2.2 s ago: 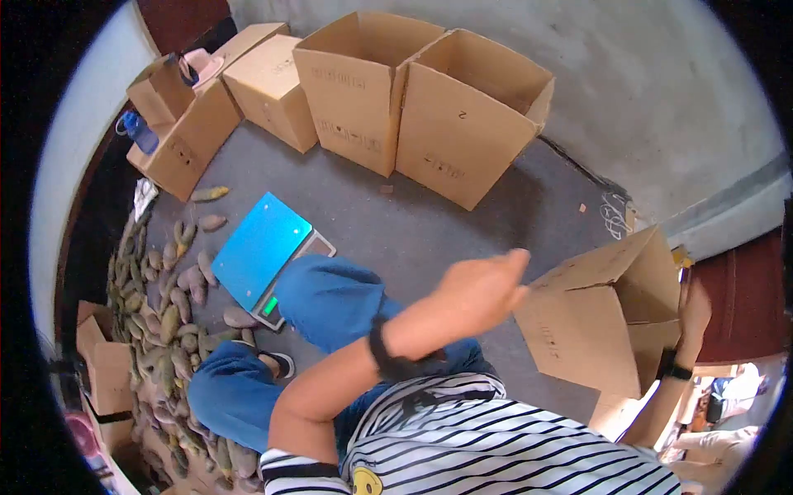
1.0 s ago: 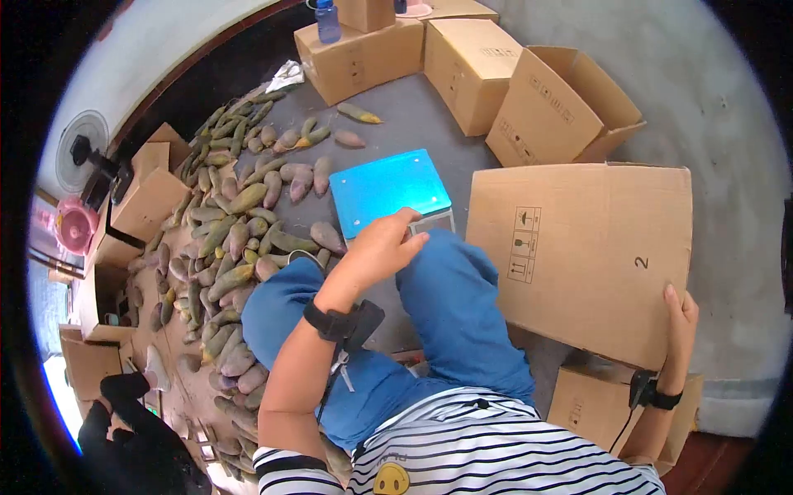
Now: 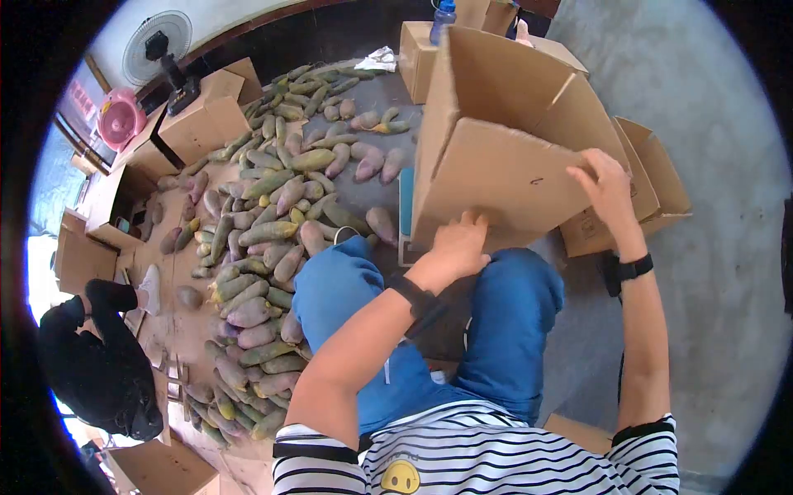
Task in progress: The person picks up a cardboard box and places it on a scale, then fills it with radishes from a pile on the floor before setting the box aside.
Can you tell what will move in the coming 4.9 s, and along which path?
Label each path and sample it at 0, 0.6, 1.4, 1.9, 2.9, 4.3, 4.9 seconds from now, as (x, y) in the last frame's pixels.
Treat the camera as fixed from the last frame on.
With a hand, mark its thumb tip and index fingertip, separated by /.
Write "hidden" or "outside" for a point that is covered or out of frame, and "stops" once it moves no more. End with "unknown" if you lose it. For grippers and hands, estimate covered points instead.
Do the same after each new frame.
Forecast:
open cardboard box marked 2: (508, 148) (491, 148) (474, 162) (470, 158) (524, 154) (483, 175) (483, 171)
plump purple-green radish: (252, 312) (252, 312) (252, 312) (248, 309) (304, 236) hidden hidden
plump purple-green radish: (292, 325) (292, 325) (292, 325) (292, 325) (292, 325) (373, 320) (371, 343)
left hand: (485, 258)/(478, 222) (481, 258)/(478, 233) (314, 296)/(301, 284) (260, 310)/(256, 289) (312, 259)/(264, 243) (355, 315)/(350, 305) (370, 355)/(356, 336)
right hand: (572, 173)/(581, 163) (569, 176)/(579, 168) (563, 158)/(565, 138) (568, 157)/(568, 142) (563, 163)/(574, 151) stops

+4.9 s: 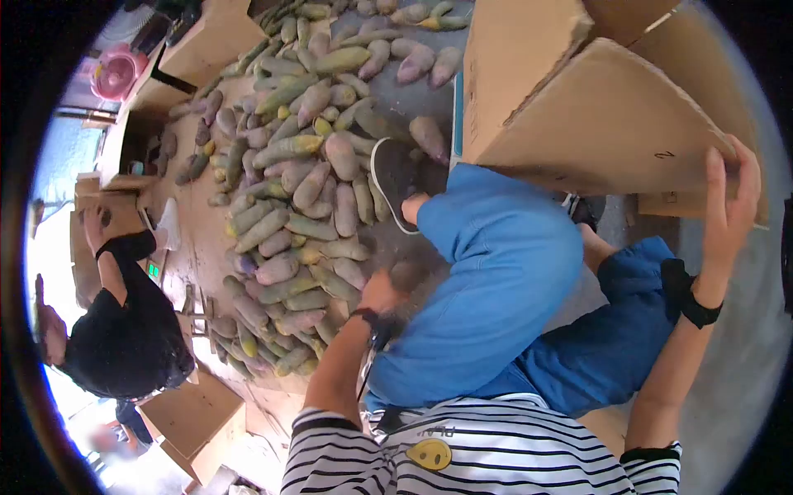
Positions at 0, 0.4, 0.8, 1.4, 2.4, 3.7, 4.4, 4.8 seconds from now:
open cardboard box marked 2: (595, 105) (650, 115) (647, 151) (594, 149) (641, 128) (596, 146) (579, 116) (628, 120)
plump purple-green radish: (406, 275) (280, 164) hidden hidden hidden hidden hidden hidden
thick gray-green radish: (361, 364) (361, 364) (361, 364) (361, 364) (328, 251) hidden hidden hidden
small green radish: (363, 331) (363, 331) (363, 331) (363, 331) (363, 331) (363, 331) (356, 305) (331, 232)
left hand: (403, 297)/(389, 272) (353, 217)/(292, 161) unknown
right hand: (715, 151)/(726, 137) (714, 153)/(730, 141) (710, 155)/(729, 148) (703, 153)/(722, 134) (710, 149)/(731, 144) (710, 160)/(728, 151) (716, 133)/(727, 135) (712, 155)/(728, 159)

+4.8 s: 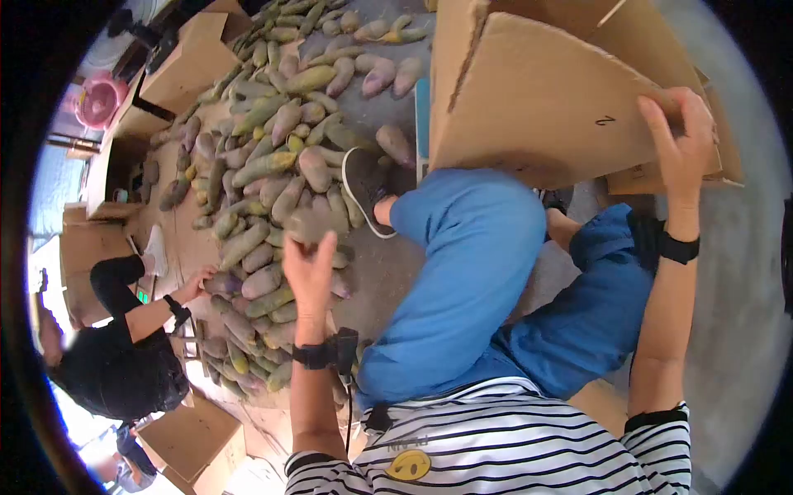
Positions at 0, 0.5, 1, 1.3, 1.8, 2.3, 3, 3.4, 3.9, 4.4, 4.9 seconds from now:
open cardboard box marked 2: (558, 87) (586, 104) (519, 109) (518, 103) (532, 87) (590, 82) (533, 86) (511, 80) (518, 84) (570, 59) (615, 73)
green radish: (317, 352) (320, 363) (322, 372) (319, 368) (322, 351) outside hidden hidden hidden hidden hidden
large gray-purple radish: hidden hidden hidden (376, 351) (376, 351) (376, 351) (376, 351) (376, 351) (368, 344) (293, 207) outside
left hand: (330, 236)/(309, 221) (475, 13)/outside (344, 392)/(325, 392) (338, 380)/(325, 386) (343, 374)/(337, 359) outside (365, 363)/(360, 349) (376, 360)/(371, 350) (374, 348)/(359, 347) (269, 244)/(253, 221) unknown
right hand: (644, 98)/(663, 100) (647, 113)/(670, 110) (647, 103)/(655, 97) (650, 99)/(657, 87) (640, 91)/(658, 97) (650, 99)/(670, 102) (647, 98)/(663, 100) (652, 95)/(663, 95) (655, 96)/(664, 98) (658, 95)/(675, 100) (653, 111)/(675, 116)

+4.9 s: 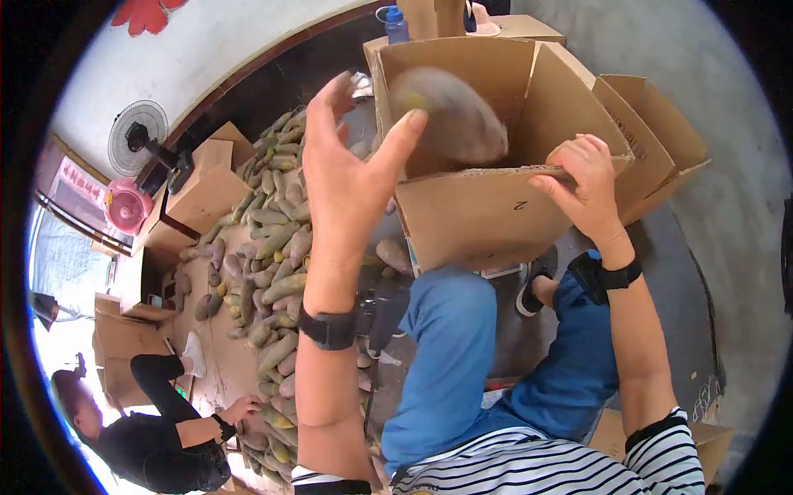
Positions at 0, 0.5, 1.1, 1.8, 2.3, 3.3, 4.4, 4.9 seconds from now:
open cardboard box marked 2: (496, 167) (457, 191) (458, 188) (460, 184) (490, 180) (456, 207) stops
pinkish radish: (324, 425) (324, 425) (318, 425) (357, 395) (321, 126) hidden hidden hidden
long green radish: hidden hidden (381, 449) (381, 449) (381, 449) (381, 449) (354, 400) (278, 349)
plump pink radish: (372, 464) (372, 464) (372, 464) hidden hidden hidden hidden (298, 343)
left hand: (414, 120)/(348, 80) (374, 406)/(358, 399) (328, 425)/(313, 417) (366, 400)/(347, 389) (344, 162)/(335, 123) (389, 461)/(375, 457) (371, 423)/(362, 418) (405, 426)/(390, 425)
right hand: (535, 180)/(558, 171) (534, 161)/(548, 158) (561, 144)/(568, 131) (533, 160)/(543, 150) (535, 172)/(545, 160) (535, 152)/(549, 136) (537, 156)/(549, 148) (539, 155)/(550, 146)

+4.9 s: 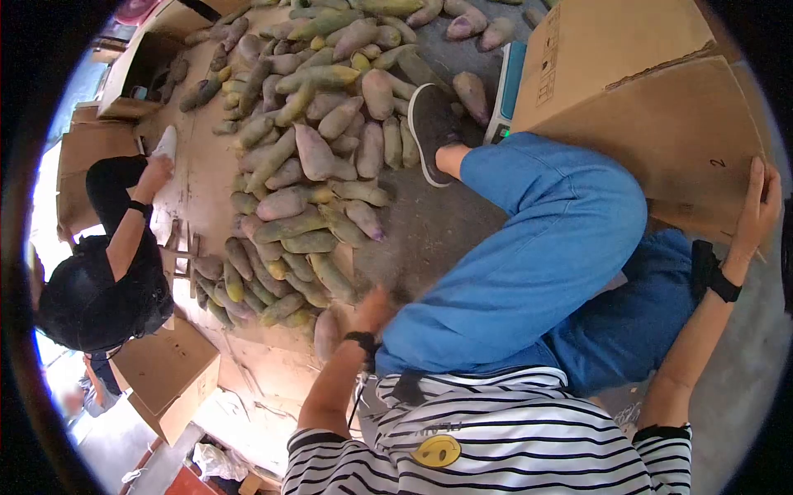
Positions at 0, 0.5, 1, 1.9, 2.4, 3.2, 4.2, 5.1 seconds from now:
open cardboard box marked 2: (638, 111) (638, 111) (635, 108) (664, 111) (732, 148) (754, 205) (692, 128) (682, 117)
plump pink radish: (315, 152) (319, 181) (319, 181) (319, 181) (319, 181) (319, 181) (319, 181) (330, 194)
green radish with yellow tip: hidden (383, 297) (314, 152) (334, 157) stops
gray-green radish: (335, 278) (335, 278) (335, 278) (359, 256) hidden hidden hidden hidden
left hand: (397, 297)/(378, 287) (391, 300)/(376, 290) (284, 185)/(270, 183) (363, 269)/(370, 264) unknown
right hand: (756, 162)/(755, 160) (758, 163)/(756, 160) (757, 165)/(757, 160) (754, 160)/(757, 166) (758, 171)/(765, 180) (772, 201)/(774, 206) (756, 170)/(764, 163) (754, 168)/(763, 162)

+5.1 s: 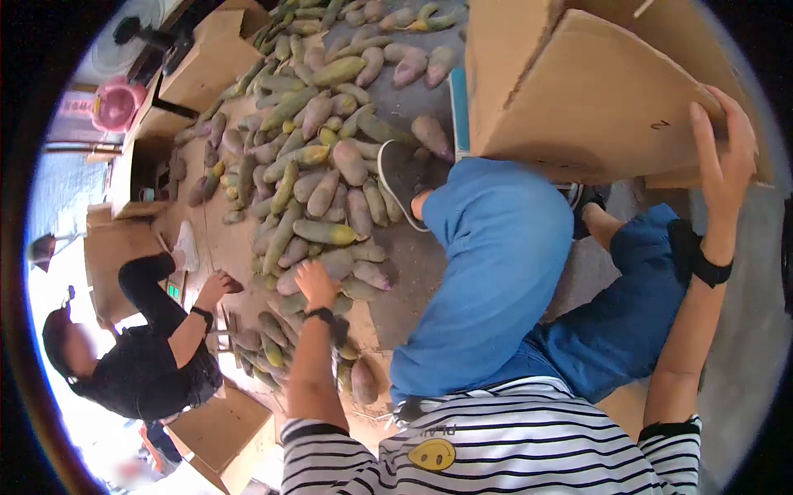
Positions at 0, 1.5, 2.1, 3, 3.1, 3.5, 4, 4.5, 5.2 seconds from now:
open cardboard box marked 2: (595, 93) (663, 139) (586, 92) (692, 135) (704, 143) (713, 157) (736, 187) stops
green radish with yellow tip: (325, 231) (325, 231) (325, 231) (265, 67) hidden hidden hidden hidden hidden
left hand: (333, 283)/(318, 269) (398, 238)/(386, 230) (335, 235)/(337, 248) (314, 108)/(291, 67) outside (621, 161)/(613, 93) (518, 235)/(506, 191) (522, 240)/(510, 195) (531, 249)/(523, 201)
right hand: (698, 106)/(709, 90) (703, 123)/(720, 119) (699, 103)/(706, 95) (712, 120)/(728, 121) (716, 125)/(730, 125) (714, 139)/(726, 136) (760, 189)/(767, 165) unknown

